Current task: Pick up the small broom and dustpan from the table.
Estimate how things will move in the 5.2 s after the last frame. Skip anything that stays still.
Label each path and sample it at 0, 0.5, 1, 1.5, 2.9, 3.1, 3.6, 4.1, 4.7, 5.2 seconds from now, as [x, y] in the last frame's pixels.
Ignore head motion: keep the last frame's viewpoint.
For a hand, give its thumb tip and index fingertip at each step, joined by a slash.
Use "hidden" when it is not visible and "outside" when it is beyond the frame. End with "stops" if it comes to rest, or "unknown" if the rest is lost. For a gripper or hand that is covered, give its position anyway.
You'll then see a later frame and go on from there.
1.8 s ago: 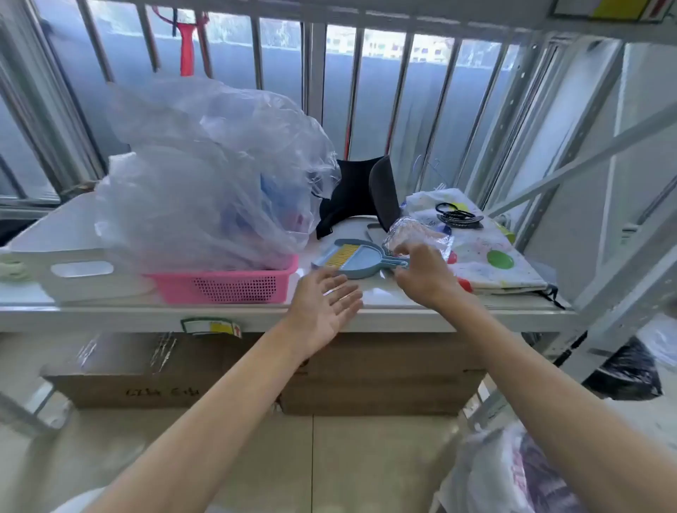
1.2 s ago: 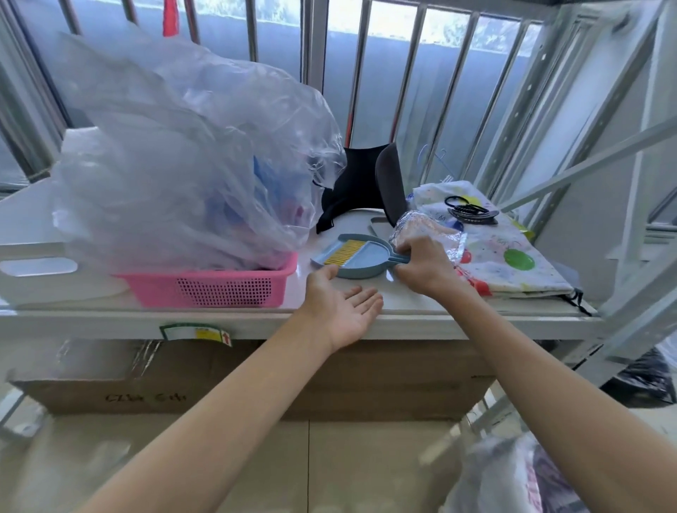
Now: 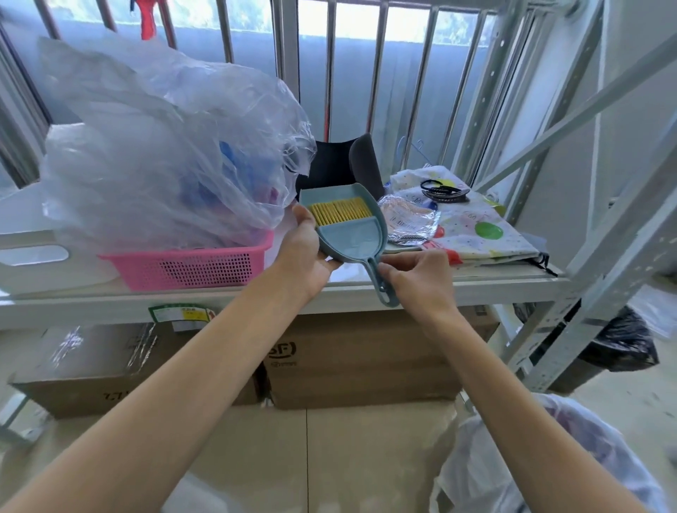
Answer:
small blue dustpan: [347, 225] [362, 193] [360, 192] [357, 221] [337, 250] stops
small blue broom with yellow bristles: [347, 222] [363, 195] [364, 193] [423, 189] [403, 225] [395, 222] [402, 221] [386, 211] [316, 112] outside
left hand: [307, 209]/[329, 208] [311, 181]/[347, 181] [313, 180]/[345, 180] [321, 201]/[347, 205] [316, 263]/[302, 257] [319, 263]/[303, 259] [318, 255]/[293, 249] [338, 252]/[317, 223] [242, 228]/[229, 181] outside
right hand: [380, 264]/[377, 258] [380, 252]/[380, 247] [379, 248]/[373, 265] [426, 247]/[413, 246] [429, 264]/[414, 256] [407, 240]/[410, 254] [404, 248]/[402, 250] [411, 237]/[404, 249] [361, 178]/[351, 195] [122, 129]/[116, 160]

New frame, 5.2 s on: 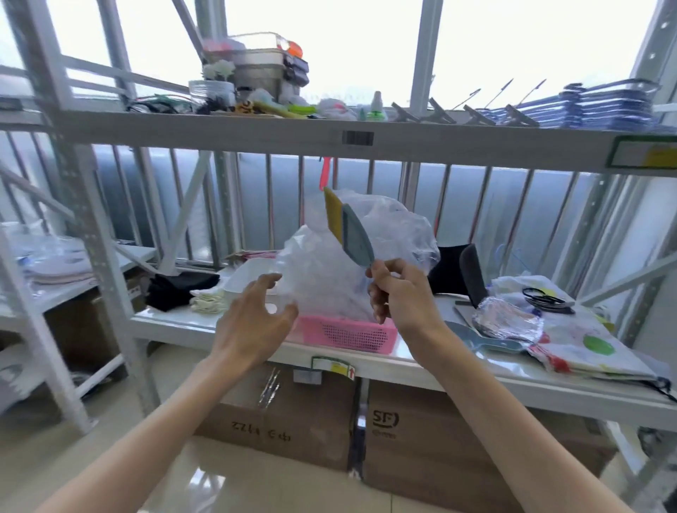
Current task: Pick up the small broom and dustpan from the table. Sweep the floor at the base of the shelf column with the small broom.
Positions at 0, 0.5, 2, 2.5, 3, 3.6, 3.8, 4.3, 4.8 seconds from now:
small blue broom with yellow bristles: [349, 230] [171, 289] [170, 428] [160, 431] [164, 414] [173, 399] [177, 406] [166, 443] [164, 408]
left hand: [297, 297]/[282, 269] [158, 339]/[132, 322] [156, 371]/[138, 371] [158, 369]/[138, 366] [156, 371]/[137, 372] [156, 371]/[138, 371] stops
right hand: [376, 262]/[367, 274] [205, 305]/[206, 323] [180, 426]/[181, 437] [171, 428]/[167, 437] [167, 423]/[163, 430] [164, 417]/[162, 423] [165, 427]/[169, 430] [164, 460]/[169, 456] [165, 430]/[161, 433]

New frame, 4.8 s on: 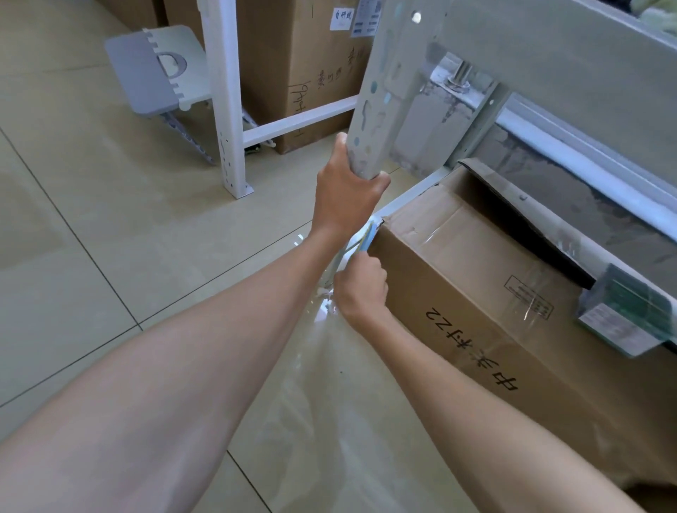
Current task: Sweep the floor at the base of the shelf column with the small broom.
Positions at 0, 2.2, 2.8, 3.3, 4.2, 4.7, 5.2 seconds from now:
small blue broom with yellow bristles: [366, 239] hidden hidden [276, 319] [334, 319] [384, 340] [418, 375]

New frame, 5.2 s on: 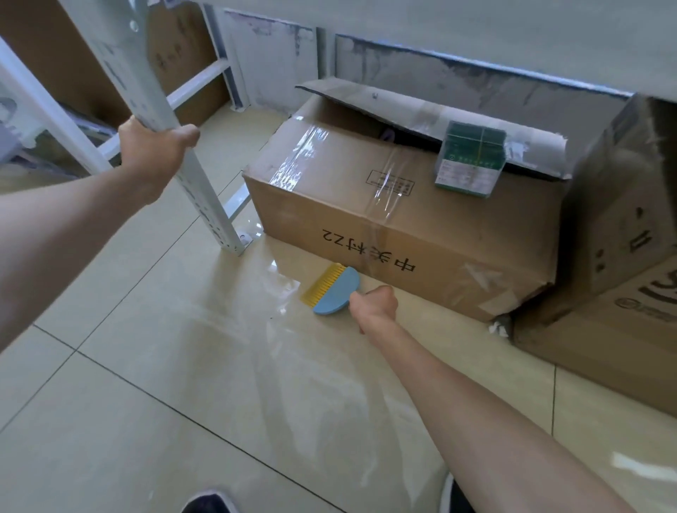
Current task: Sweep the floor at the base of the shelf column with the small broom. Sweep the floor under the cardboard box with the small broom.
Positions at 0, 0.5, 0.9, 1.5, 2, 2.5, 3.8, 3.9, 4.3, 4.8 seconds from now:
small blue broom with yellow bristles: [332, 290] [362, 304] [385, 315] [346, 286] [409, 317] [350, 324] [451, 331] [429, 328] [431, 327] [490, 371]
left hand: [199, 126]/[166, 120] [365, 240]/[349, 178] [429, 241]/[436, 202] [423, 237]/[433, 205] stops
right hand: [353, 297]/[362, 299] [385, 308]/[397, 309] [407, 319]/[418, 322] [366, 293]/[363, 298] [431, 329]/[438, 335] [377, 322]/[376, 338] [483, 333]/[482, 353] [460, 328]/[461, 349] [459, 331]/[457, 343] [526, 391]/[521, 401]

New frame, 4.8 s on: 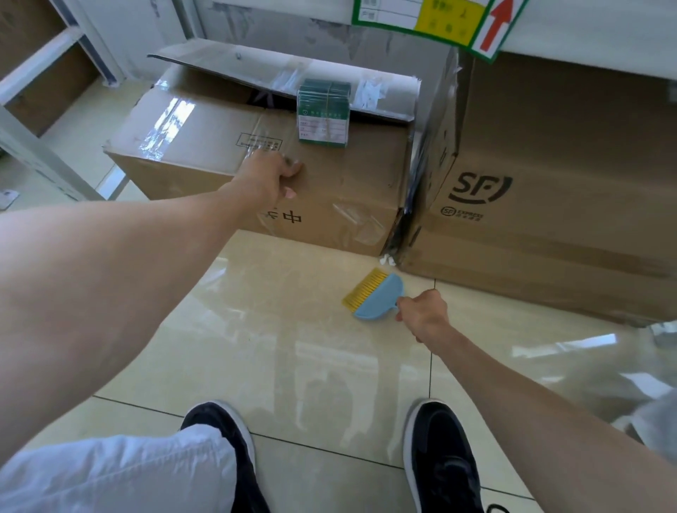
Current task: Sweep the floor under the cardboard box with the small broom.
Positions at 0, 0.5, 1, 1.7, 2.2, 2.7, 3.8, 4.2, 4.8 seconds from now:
small blue broom with yellow bristles: [374, 294] [376, 284] [396, 277] [405, 221] [402, 235] [404, 217] [402, 217] stops
left hand: [291, 188]/[296, 153] [293, 196]/[294, 160] [377, 218]/[391, 164] [363, 199]/[393, 161] [367, 207]/[391, 163] [367, 205]/[393, 163] [358, 201]/[385, 162] [358, 204]/[384, 164] [362, 205]/[388, 163]
right hand: [401, 303]/[402, 313] [404, 279]/[402, 305] [414, 266]/[415, 277] [394, 249]/[394, 248] [395, 268]/[409, 256] [397, 252]/[403, 239] [396, 236]/[392, 233] [395, 240]/[391, 238] [392, 243]/[392, 231]

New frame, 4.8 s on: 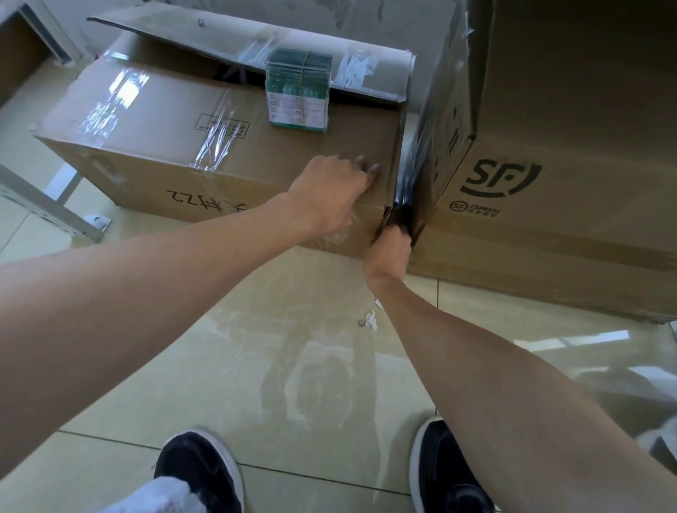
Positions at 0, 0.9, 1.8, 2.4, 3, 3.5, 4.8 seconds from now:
small blue broom with yellow bristles: [400, 217] [401, 217] [390, 243] [394, 222] [397, 254] [406, 201] [404, 257]
right hand: [391, 242]/[390, 226] [386, 256]/[388, 248] [393, 275]/[399, 266] [403, 254]/[399, 249] [402, 298]/[400, 282] [397, 234]/[390, 227] [413, 302]/[416, 279]

